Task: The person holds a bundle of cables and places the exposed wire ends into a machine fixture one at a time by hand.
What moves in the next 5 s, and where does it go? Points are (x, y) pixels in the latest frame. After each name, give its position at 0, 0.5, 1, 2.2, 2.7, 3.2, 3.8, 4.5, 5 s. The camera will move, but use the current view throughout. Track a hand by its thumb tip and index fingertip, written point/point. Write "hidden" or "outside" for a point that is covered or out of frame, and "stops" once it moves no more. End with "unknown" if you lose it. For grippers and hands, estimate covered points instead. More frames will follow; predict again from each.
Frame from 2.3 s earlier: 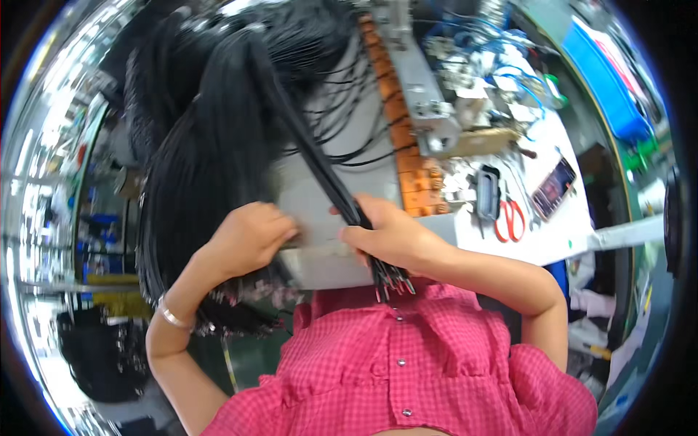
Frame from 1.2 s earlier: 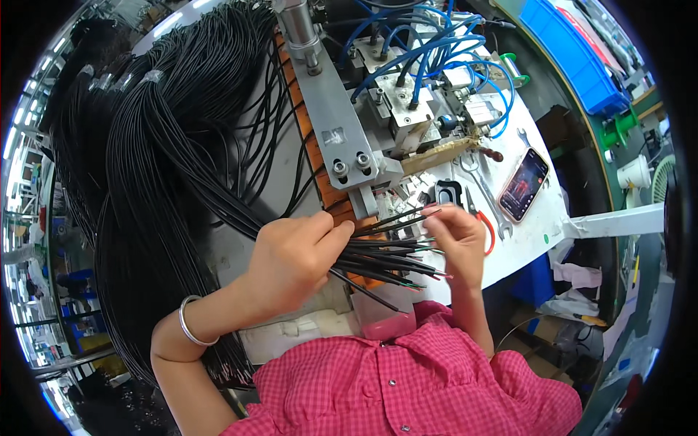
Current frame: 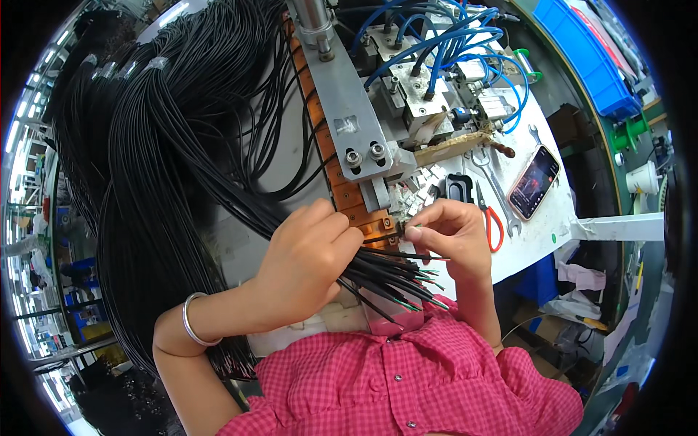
left hand: (333, 266)/(346, 251) (331, 265)/(350, 240) (327, 264)/(356, 237) (327, 269)/(356, 247) (324, 263)/(351, 241) (330, 267)/(353, 244) (329, 268)/(340, 252) (331, 268)/(352, 239) (329, 265)/(343, 244)
right hand: (410, 233)/(411, 229) (402, 217)/(406, 225) (407, 222)/(410, 216) (403, 226)/(407, 230) (399, 223)/(406, 227) (405, 232)/(399, 221) (406, 254)/(399, 247) (402, 216)/(404, 224) (400, 217)/(399, 219)

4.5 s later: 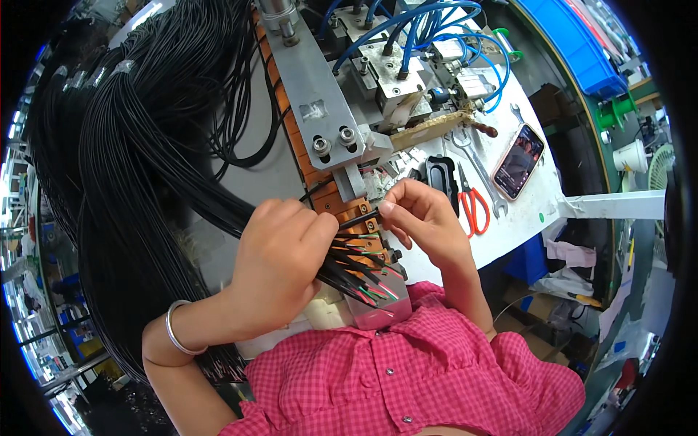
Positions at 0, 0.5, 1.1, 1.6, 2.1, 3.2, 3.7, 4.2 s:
left hand: (311, 264)/(331, 232) (310, 261)/(321, 239) (310, 263)/(333, 234) (313, 263)/(326, 242) (308, 261)/(327, 240) (316, 256)/(338, 230) (297, 256)/(319, 237) (308, 260)/(334, 232)
right hand: (383, 204)/(385, 212) (381, 205)/(380, 207) (387, 220)/(391, 213) (382, 205)/(385, 215) (384, 221)/(384, 209) (381, 210)/(386, 210) (379, 208)/(386, 214) (380, 223)/(377, 211)

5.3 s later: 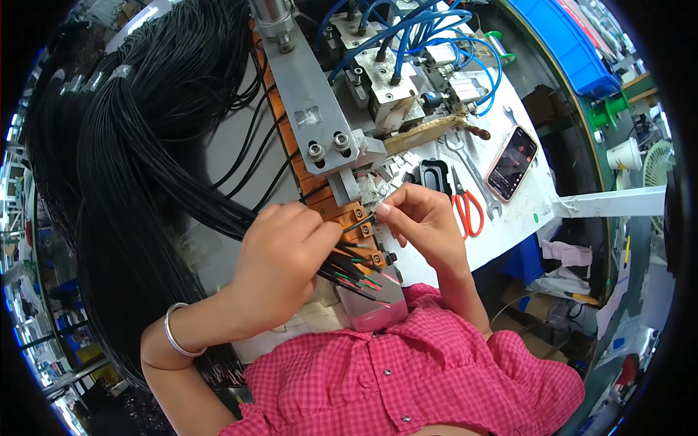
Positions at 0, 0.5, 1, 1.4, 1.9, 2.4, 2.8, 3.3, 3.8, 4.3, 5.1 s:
left hand: (307, 258)/(331, 238) (302, 263)/(322, 244) (300, 261)/(328, 236) (306, 258)/(322, 244) (301, 259)/(320, 238) (306, 263)/(323, 245) (303, 264)/(319, 249) (310, 264)/(324, 250) (308, 260)/(336, 239) (309, 263)/(332, 242) (316, 265)/(326, 255)
right hand: (377, 211)/(383, 216) (376, 208)/(383, 221) (382, 208)/(382, 207) (377, 224)/(375, 210) (373, 219)/(371, 213) (372, 221)/(374, 215) (365, 219)/(370, 217) (376, 229)/(378, 224) (376, 222)/(386, 220) stops

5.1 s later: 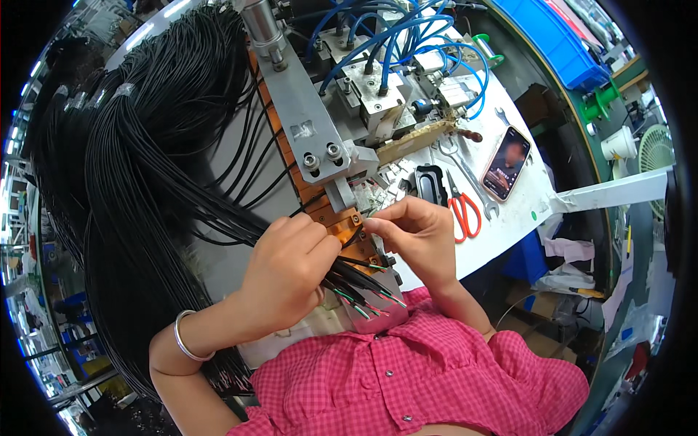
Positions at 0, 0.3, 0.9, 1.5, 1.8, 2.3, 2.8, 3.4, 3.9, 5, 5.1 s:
bundle of black cables with exposed wire ends: (240, 223) (238, 223) (242, 225) (249, 222) (244, 224) (233, 220) (237, 221) (230, 236) (221, 253) (203, 203) (206, 207)
left hand: (317, 270)/(326, 259) (321, 272)/(327, 249) (328, 268)/(361, 231) (336, 268)/(371, 229) (326, 268)/(341, 242) (316, 266)/(321, 258) (318, 264)/(324, 253) (309, 290)/(316, 272) (330, 373)/(365, 345) (281, 267)/(294, 242) (284, 269)/(299, 243)
right hand: (368, 224)/(371, 223) (368, 223)/(371, 219) (369, 223)/(373, 219) (377, 237)/(380, 231) (373, 232)/(381, 232) (371, 215)/(375, 224) (370, 216)/(377, 224) (390, 209)/(384, 215) (235, 279)/(231, 288) (457, 333)/(438, 323) (485, 369)/(473, 367)

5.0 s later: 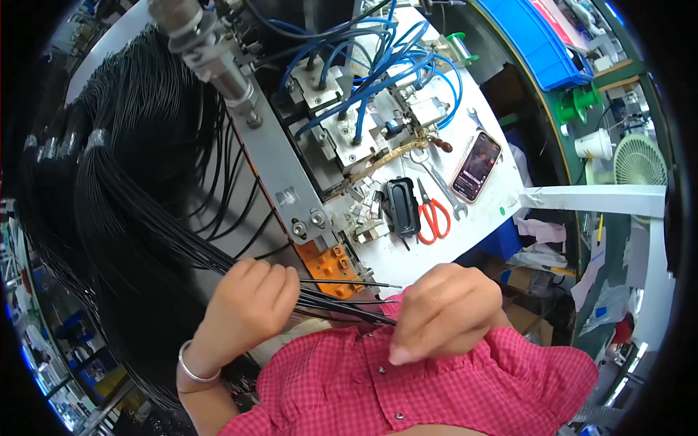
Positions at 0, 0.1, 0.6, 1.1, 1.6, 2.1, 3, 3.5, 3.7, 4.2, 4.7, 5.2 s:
bundle of black cables with exposed wire ends: (204, 254) (208, 259) (216, 264) (222, 262) (225, 264) (235, 260) (225, 271) stops
left hand: (281, 297)/(290, 277) (284, 299)/(294, 278) (297, 272)/(306, 260) (300, 282)/(314, 262) (298, 287)/(302, 282) (303, 286)/(318, 272) (305, 287)/(311, 281) (296, 286)/(307, 275) (300, 285)/(308, 279) (301, 285)/(314, 266) (303, 284)/(311, 274) (297, 287)/(311, 270)
right hand: (417, 362)/(403, 360) (434, 386)/(423, 389) (459, 267)/(452, 259) (359, 232)/(355, 225) (357, 250)/(355, 246) (359, 234)/(357, 238) (352, 247)/(347, 240) (352, 265)/(351, 262) (354, 250)/(353, 247) (356, 243)/(355, 240) (354, 251)/(356, 250) (351, 235)/(358, 238)

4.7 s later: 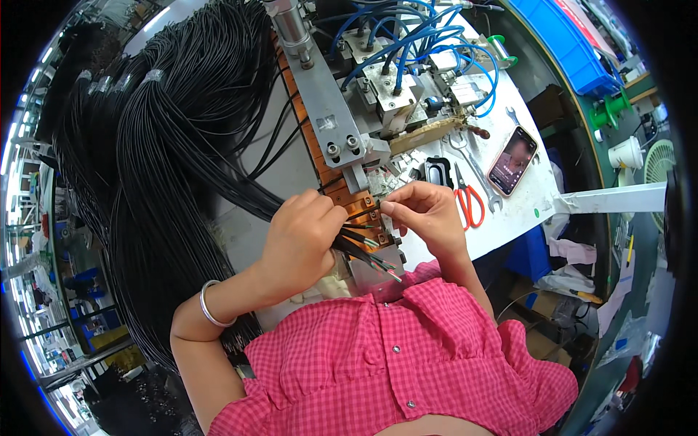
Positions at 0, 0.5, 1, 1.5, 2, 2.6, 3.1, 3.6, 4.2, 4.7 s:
left hand: (326, 236)/(337, 225) (319, 240)/(337, 221) (307, 233)/(324, 217) (316, 241)/(335, 219) (318, 235)/(332, 219) (316, 235)/(328, 223) (321, 234)/(336, 219) (323, 232)/(332, 223) (324, 239)/(345, 218) (325, 234)/(339, 220)
right hand: (384, 209)/(386, 210) (382, 200)/(389, 206) (444, 230)/(444, 204) (603, 331)/(589, 358) (384, 201)/(378, 195) (385, 206)/(380, 201) (384, 208)/(383, 208) (380, 200)/(385, 207) (383, 209)/(380, 200) (384, 210)/(382, 209)

